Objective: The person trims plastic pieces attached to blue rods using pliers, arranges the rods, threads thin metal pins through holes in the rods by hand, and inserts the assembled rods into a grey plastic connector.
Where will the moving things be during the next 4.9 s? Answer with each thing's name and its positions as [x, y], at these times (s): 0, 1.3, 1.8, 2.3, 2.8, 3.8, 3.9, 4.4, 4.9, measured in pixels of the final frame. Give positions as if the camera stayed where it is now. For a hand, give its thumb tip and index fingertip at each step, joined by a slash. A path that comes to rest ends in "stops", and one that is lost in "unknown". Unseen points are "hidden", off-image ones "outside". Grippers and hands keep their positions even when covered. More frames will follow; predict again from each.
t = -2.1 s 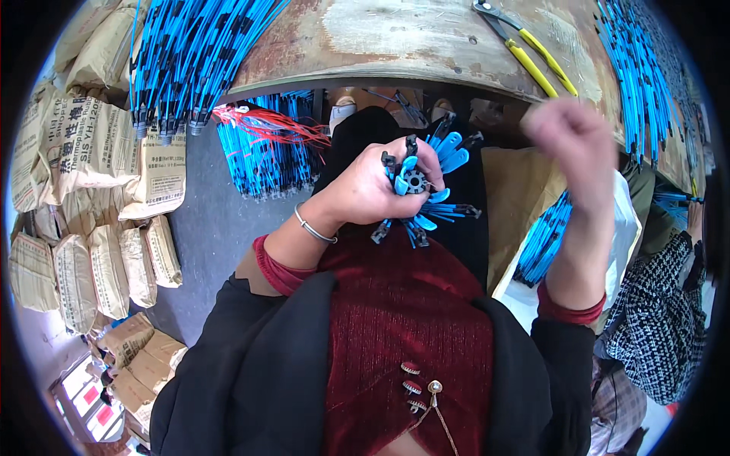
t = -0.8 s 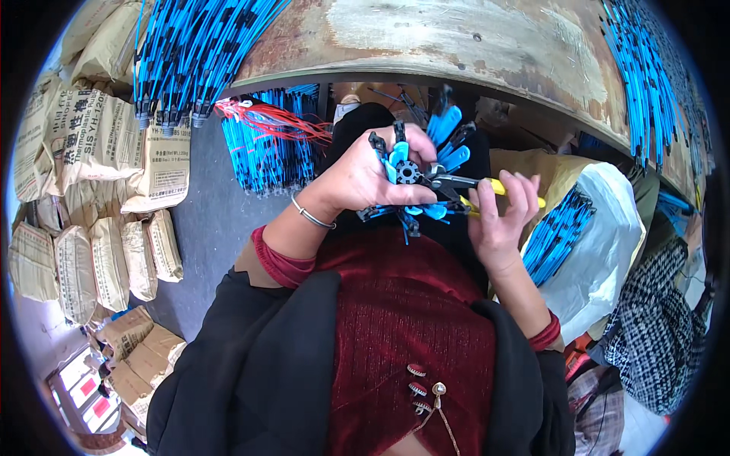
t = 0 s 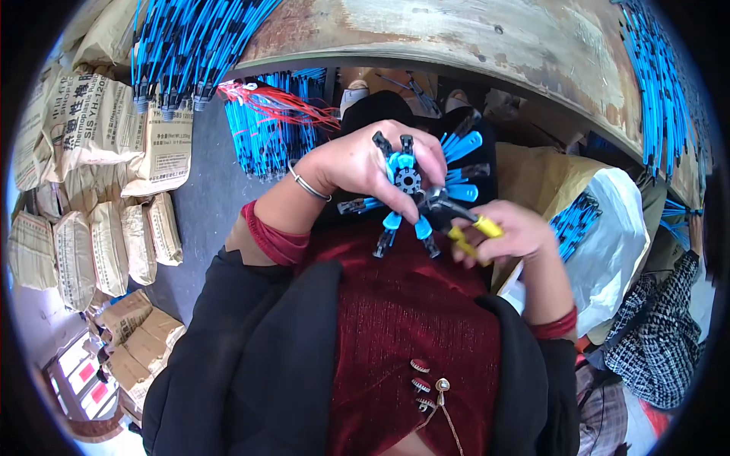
yellow-handled pliers: [456, 219] [458, 237] [466, 204] [466, 200] [480, 213] [475, 204] [475, 204] [475, 206] [481, 211]
blue rod assembly with grey connector: [408, 181] [410, 178] [409, 164] [420, 165] [425, 177] [428, 168] stops
left hand: [415, 221]/[440, 187] [419, 208]/[444, 180] [420, 195]/[441, 165] [435, 197]/[443, 168] [429, 207]/[446, 176] [438, 202]/[446, 171] stops
right hand: [482, 269]/[455, 238] [475, 278]/[460, 226] [484, 262]/[464, 224] [480, 252]/[474, 185] [504, 243]/[493, 201] [488, 235]/[478, 192] [492, 235]/[482, 190] [491, 236]/[481, 192] [498, 239]/[489, 198]

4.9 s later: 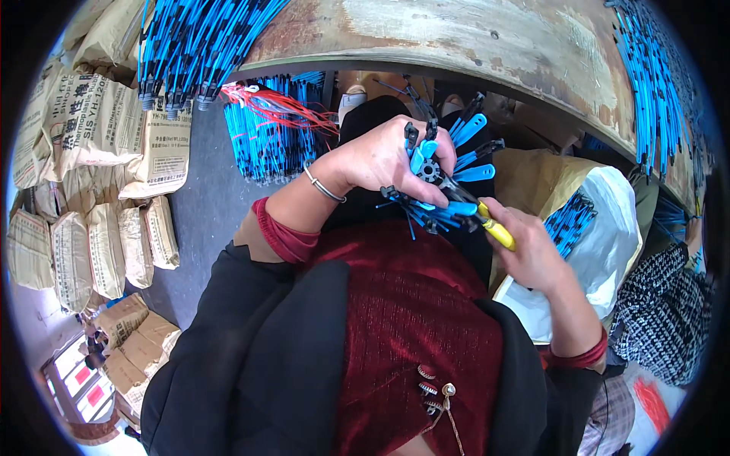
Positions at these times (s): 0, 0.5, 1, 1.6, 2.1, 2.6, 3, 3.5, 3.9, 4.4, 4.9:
yellow-handled pliers: [479, 212] [471, 210] [481, 217] [577, 120] [533, 36] outside stops
blue rod assembly with grey connector: [431, 172] [416, 171] [427, 165] [342, 19] outside [273, 19] [273, 19] [273, 19] hidden hidden hidden
left hand: [442, 203]/[447, 173] [429, 201]/[437, 178] [440, 200]/[447, 174] outside outside outside/[135, 3] [167, 6]/[172, 34] [128, 25]/[141, 28] outside [537, 153]/[568, 97] [597, 66]/[590, 28]
right hand: [496, 239]/[487, 199] [488, 244]/[477, 219] [486, 247]/[488, 241] [575, 153]/[585, 124] [457, 36]/[471, 1] outside [331, 1]/outside outside unknown

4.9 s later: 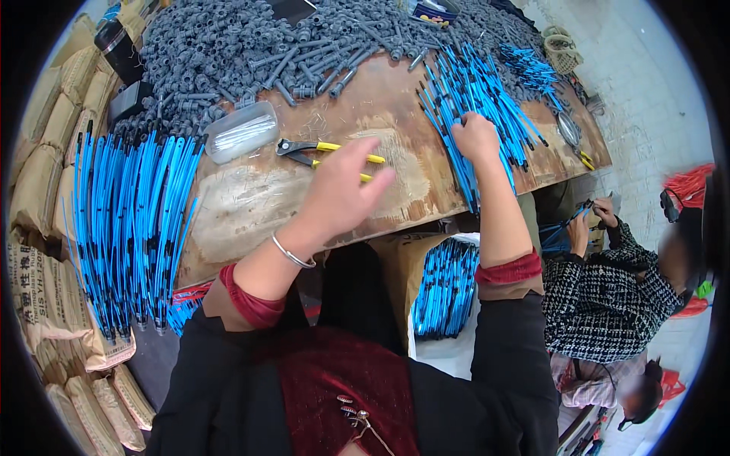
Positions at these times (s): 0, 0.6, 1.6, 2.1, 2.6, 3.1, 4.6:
bunch of blue rods with black tips: hidden [403, 166] [371, 186] [383, 185] [378, 183] [378, 183] [377, 175]
left hand: [387, 183]/[374, 144] [352, 116]/[367, 114] [382, 161]/[392, 167] [377, 145]/[387, 147] [394, 169]/[404, 173] [390, 157]/[397, 163] [374, 145]/[384, 144]
right hand: [459, 122]/[465, 122] [410, 175]/[406, 165] [515, 105]/[510, 102] [412, 182]/[407, 177] [441, 102]/[448, 100] [432, 56]/[430, 40] [490, 152]/[475, 158]

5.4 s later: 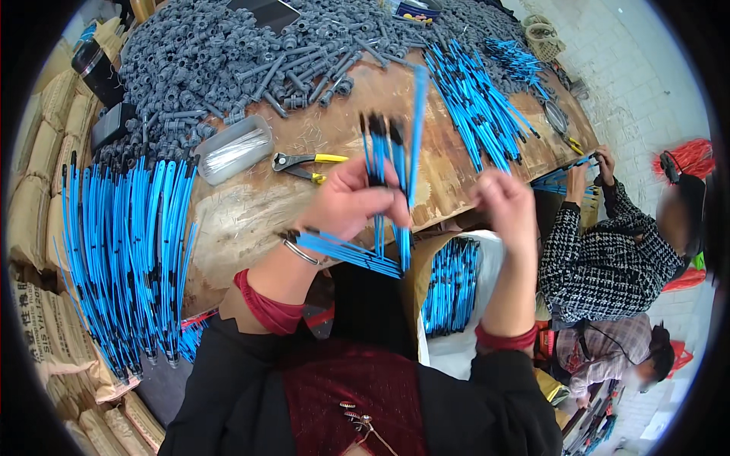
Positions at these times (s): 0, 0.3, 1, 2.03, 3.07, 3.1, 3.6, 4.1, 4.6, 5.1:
bunch of blue rods with black tips: [388, 192] [383, 228] [385, 199] stops
hinged blue rod: hidden hidden hidden hidden [422, 202] [426, 201] [447, 201] [459, 191] [415, 205] [409, 208]
left hand: [382, 197]/[387, 187] [398, 232]/[407, 231] [379, 155]/[392, 159] [390, 188]/[395, 175] [388, 179]/[389, 164] [388, 178]/[390, 163] [388, 174]/[394, 169] [384, 165]/[392, 162] [381, 162]/[391, 164] [386, 180]/[396, 174]
right hand: [479, 178]/[475, 178] [490, 126]/[495, 120] [479, 166]/[470, 170] [464, 132]/[466, 127] [415, 216]/[423, 214] [415, 216]/[422, 215] [446, 223]/[441, 232] [455, 200]/[446, 220] [420, 213]/[417, 230] [416, 200]/[426, 215]

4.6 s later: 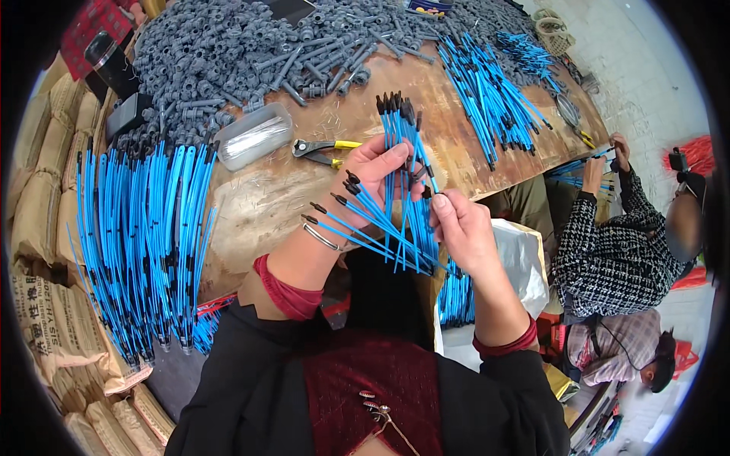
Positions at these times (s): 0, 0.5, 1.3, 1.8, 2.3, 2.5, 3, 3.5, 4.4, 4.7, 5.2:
bunch of blue rods with black tips: [407, 182] [407, 184] [402, 183] [374, 251] [306, 257] [302, 274] [313, 340] [299, 299] [286, 273] [290, 275] [287, 287]
hinged blue rod: hidden hidden [532, 78] [411, 261] [331, 252] hidden hidden hidden hidden hidden hidden
left hand: [401, 145]/[411, 147] [406, 161]/[415, 157] [398, 152]/[407, 149] [384, 257]/[387, 237] [315, 253]/[306, 233] [316, 265]/[310, 250] [326, 323]/[327, 315] [311, 290]/[314, 282] [295, 270]/[299, 256] [301, 271]/[303, 256] [302, 275]/[305, 260]
right hand: [439, 196]/[435, 214] [434, 183]/[443, 199] [531, 97]/[523, 103] [414, 265]/[410, 272] [341, 270]/[342, 260] [368, 248]/[368, 228] [309, 314]/[310, 303] [270, 294]/[247, 268] [270, 124]/[272, 119] [277, 119]/[280, 112] [275, 263]/[273, 242]

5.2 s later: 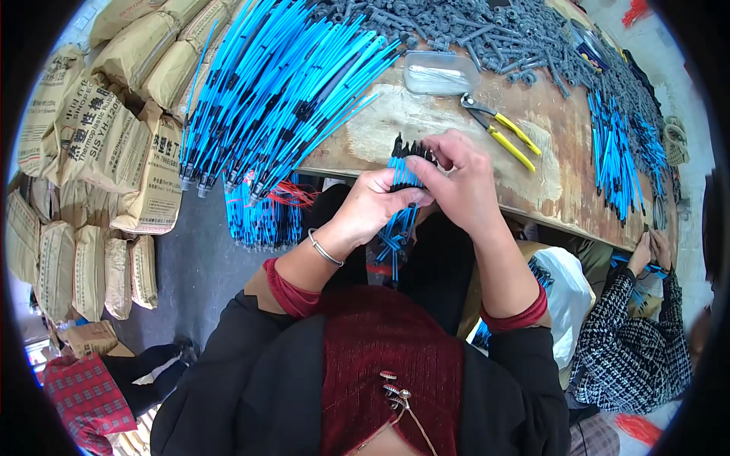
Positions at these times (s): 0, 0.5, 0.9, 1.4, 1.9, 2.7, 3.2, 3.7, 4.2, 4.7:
thin metal pin: hidden [453, 152] [450, 164] [449, 161] [448, 164] [449, 162] [445, 160] [447, 156] [441, 153] [438, 153]
right hand: [414, 162]/[424, 144] [453, 158]/[452, 150] [468, 180]/[467, 166] [467, 177]/[465, 161] [469, 175]/[462, 163] [474, 175]/[465, 161] [460, 173]/[456, 161] [459, 165]/[455, 155] [454, 162]/[451, 152] [453, 160]/[448, 149]

